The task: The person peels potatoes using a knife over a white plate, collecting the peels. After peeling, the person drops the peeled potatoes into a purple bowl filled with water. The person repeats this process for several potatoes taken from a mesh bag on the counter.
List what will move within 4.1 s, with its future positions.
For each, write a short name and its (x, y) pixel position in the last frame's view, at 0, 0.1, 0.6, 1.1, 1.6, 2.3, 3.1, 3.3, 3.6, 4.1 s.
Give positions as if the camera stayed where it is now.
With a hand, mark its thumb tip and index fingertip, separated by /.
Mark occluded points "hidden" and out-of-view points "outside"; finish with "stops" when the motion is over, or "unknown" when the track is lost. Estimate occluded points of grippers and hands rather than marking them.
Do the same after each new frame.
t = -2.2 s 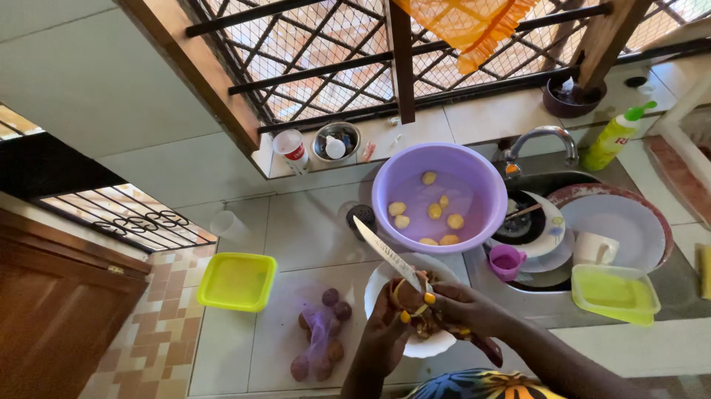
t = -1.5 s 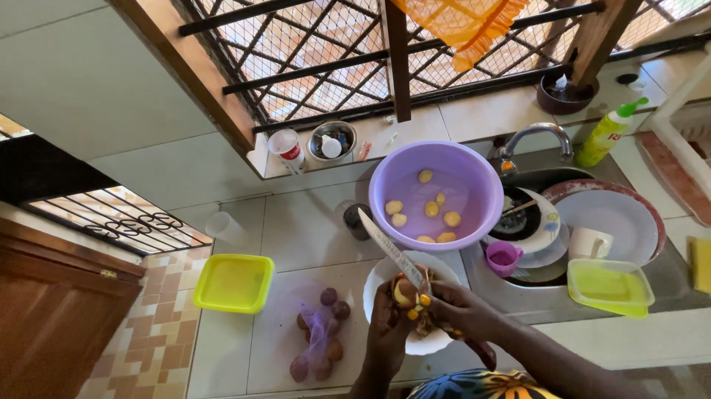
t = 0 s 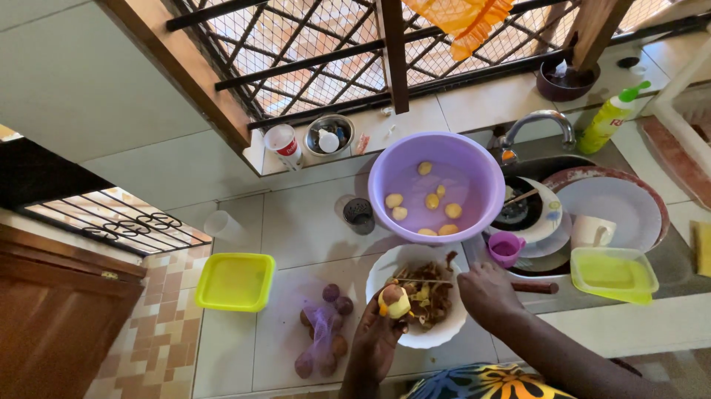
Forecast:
large kitchen knife with reddish-brown handle: (467, 284) (465, 279) (420, 270) (420, 266) (418, 274) (412, 270) (412, 281) (410, 284) (393, 290) (390, 300)
small round potato: (394, 300) (396, 299) (410, 300) (417, 297) (415, 292) (408, 283) (397, 294) (393, 306) (384, 319) (386, 316)
left hand: (385, 312)/(394, 286) (389, 308)/(396, 284) (403, 320)/(406, 278) (412, 318)/(412, 274) (416, 310)/(414, 269) (416, 294)/(399, 263) (399, 307)/(390, 276) (395, 324)/(389, 284) (388, 340)/(382, 296) (393, 330)/(380, 297)
right hand: (470, 288)/(466, 291) (469, 284)/(465, 285) (426, 300)/(417, 286) (425, 304)/(418, 289) (425, 293)/(411, 299) (419, 292)/(412, 286) (427, 281)/(421, 312) (415, 294)/(400, 297) (387, 327)/(387, 312) (393, 315)/(395, 321)

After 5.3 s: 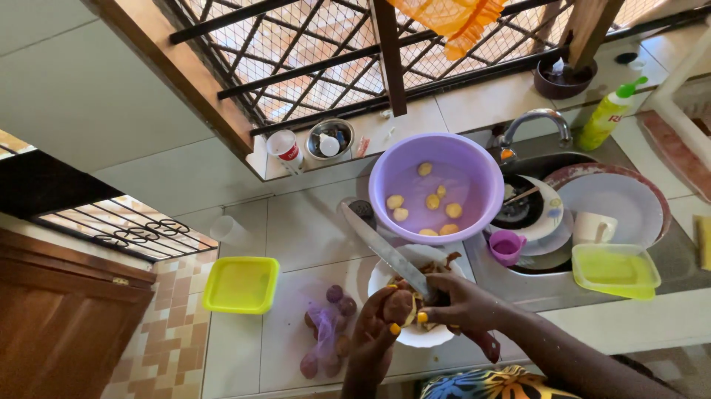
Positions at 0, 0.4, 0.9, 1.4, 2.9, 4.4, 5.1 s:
large kitchen knife with reddish-brown handle: (416, 278) (423, 263) (419, 267) (421, 273) (418, 272) (414, 278) (416, 264)
small round potato: (400, 307) (415, 291) (414, 286) (417, 290) (416, 295) (407, 296) (410, 288)
left hand: (397, 328)/(392, 288) (418, 313)/(408, 275) (422, 298)/(404, 270) (410, 297)/(412, 270) (411, 308)/(413, 279) (417, 305)/(402, 282) (415, 299)/(403, 283)
right hand: (417, 314)/(411, 301) (425, 300)/(430, 293) (427, 288)/(426, 292) (431, 284)/(437, 297) (430, 288)/(423, 299) (424, 299)/(431, 304) (426, 290)/(425, 287)

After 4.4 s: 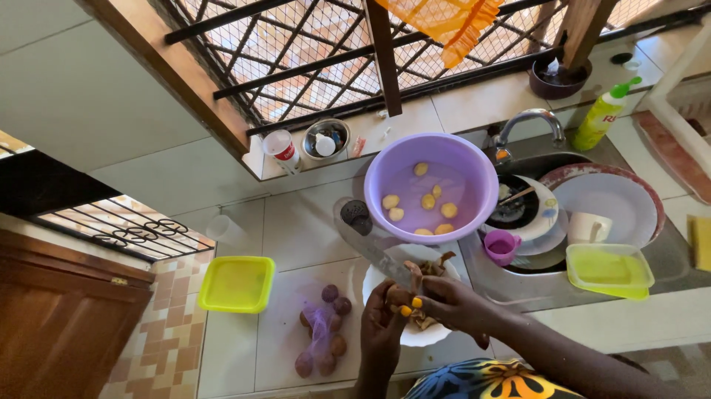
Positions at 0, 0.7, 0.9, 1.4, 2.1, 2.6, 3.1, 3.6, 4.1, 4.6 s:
small round potato: (399, 296) (401, 288) (397, 289) (404, 288) (406, 289) (396, 283) (392, 289) (384, 291) (400, 296) (394, 282)
left hand: (408, 305)/(394, 282) (406, 299)/(394, 283) (407, 295)/(390, 287) (397, 300)/(403, 266) (403, 305)/(407, 268) (399, 296)/(388, 267) (404, 291)/(390, 277) (381, 307)/(379, 271) (401, 313)/(397, 277) (405, 290)/(392, 260)
right hand: (415, 299)/(422, 304) (417, 290)/(417, 287) (414, 285)/(424, 292) (419, 279)/(406, 290) (415, 301)/(404, 289) (409, 288)/(426, 294) (406, 285)/(420, 300) (419, 277)/(408, 290) (410, 303)/(408, 290) (408, 285)/(410, 290)

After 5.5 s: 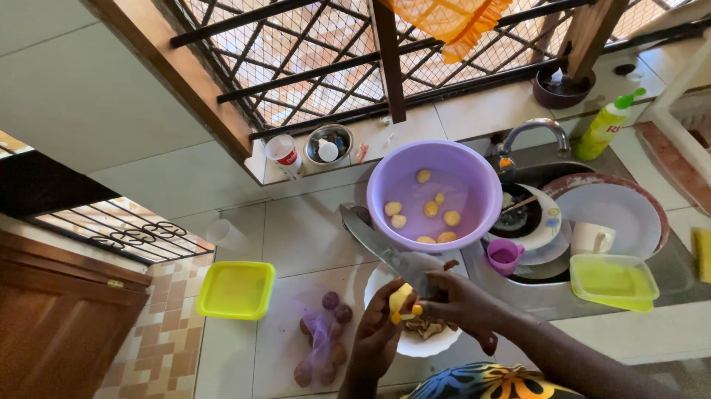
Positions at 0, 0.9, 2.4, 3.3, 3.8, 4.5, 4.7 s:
large kitchen knife with reddish-brown handle: (413, 276) (412, 272) (420, 274) (412, 280) (419, 272) (405, 296) (413, 283)
left hand: (400, 322)/(399, 282) (411, 301)/(402, 279) (396, 304)/(386, 271) (407, 303)/(395, 275) (382, 297)/(390, 269) (390, 295)/(400, 278) (390, 288)/(395, 269)
right hand: (412, 309)/(407, 301) (419, 289)/(426, 295) (423, 283)/(417, 295) (415, 301)/(416, 301) (431, 273)/(423, 290) (411, 310)/(415, 313) (413, 305)/(418, 304)

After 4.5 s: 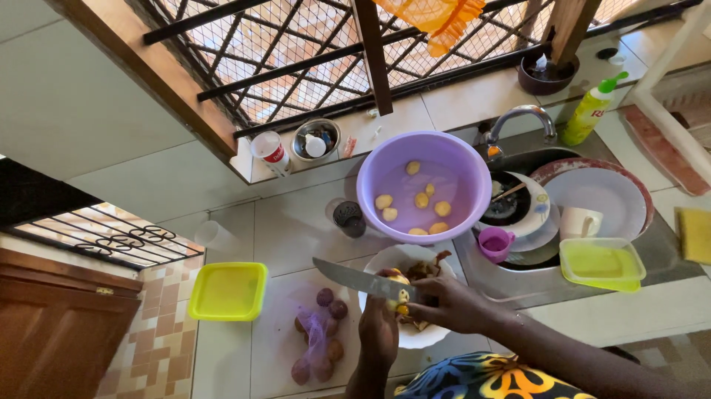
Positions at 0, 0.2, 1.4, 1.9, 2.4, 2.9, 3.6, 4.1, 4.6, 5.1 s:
large kitchen knife with reddish-brown handle: (398, 292) (405, 278) (437, 252) (490, 258) (544, 273) (468, 285) (477, 293) (407, 297) (436, 275) (433, 270)
small round potato: (398, 290) (392, 288) (375, 293) (394, 242) (414, 196) stops
small round potato: (302, 323) (302, 323) (302, 323) (302, 323) (302, 323) (293, 323) (271, 337) (369, 325) (437, 304) (443, 299)
left hand: (383, 291)/(392, 273) (382, 284)/(386, 264) (361, 281)/(383, 274) (374, 242)/(386, 235) (373, 313)/(375, 304) (313, 336)/(301, 326) (267, 335)/(281, 332) (385, 337)/(377, 295) (431, 319)/(420, 281) (433, 309)/(419, 276)
right hand: (403, 305)/(408, 308) (405, 300)/(410, 299) (423, 276)/(433, 255) (478, 275)/(480, 269) (532, 289)/(544, 305) (462, 305)/(469, 305) (480, 303)/(478, 321) (405, 325)/(395, 312) (434, 310)/(419, 284) (442, 285)/(452, 303)

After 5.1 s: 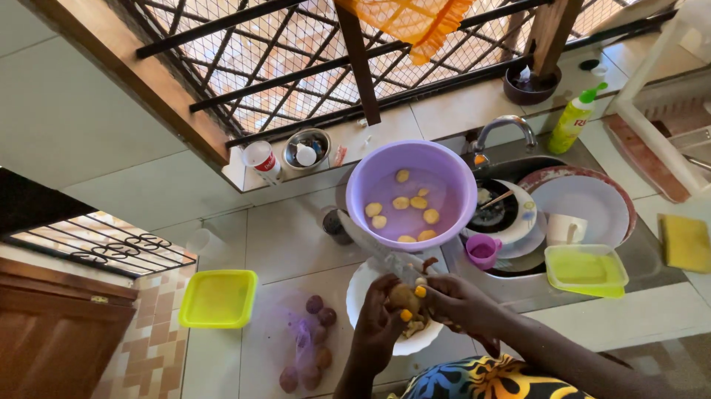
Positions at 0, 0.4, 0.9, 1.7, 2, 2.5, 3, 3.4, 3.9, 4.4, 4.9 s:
large kitchen knife with reddish-brown handle: (409, 273) (405, 274) (393, 278) (389, 283) stops
small round potato: (404, 298) (391, 298) (377, 303) (370, 305) (370, 303) (372, 299) (374, 307) (374, 310) (373, 304) stops
left hand: (407, 311)/(395, 279) (404, 320)/(396, 285) (394, 318)/(385, 287) (394, 319)/(376, 292) (373, 310)/(373, 285) (394, 312)/(373, 283) (398, 324)/(386, 288) (394, 317)/(378, 293) (393, 317)/(382, 289) (384, 313)/(385, 287) (393, 309)/(377, 284)
right hand: (417, 287)/(426, 305) (411, 304)/(414, 305) (398, 312)/(389, 304) (394, 308)/(384, 297) (391, 304)/(393, 315) (389, 302)/(383, 305) (394, 313)/(397, 318) (397, 302)/(404, 315) (400, 305)/(411, 313) (397, 300)/(407, 313) (395, 299)/(404, 309)

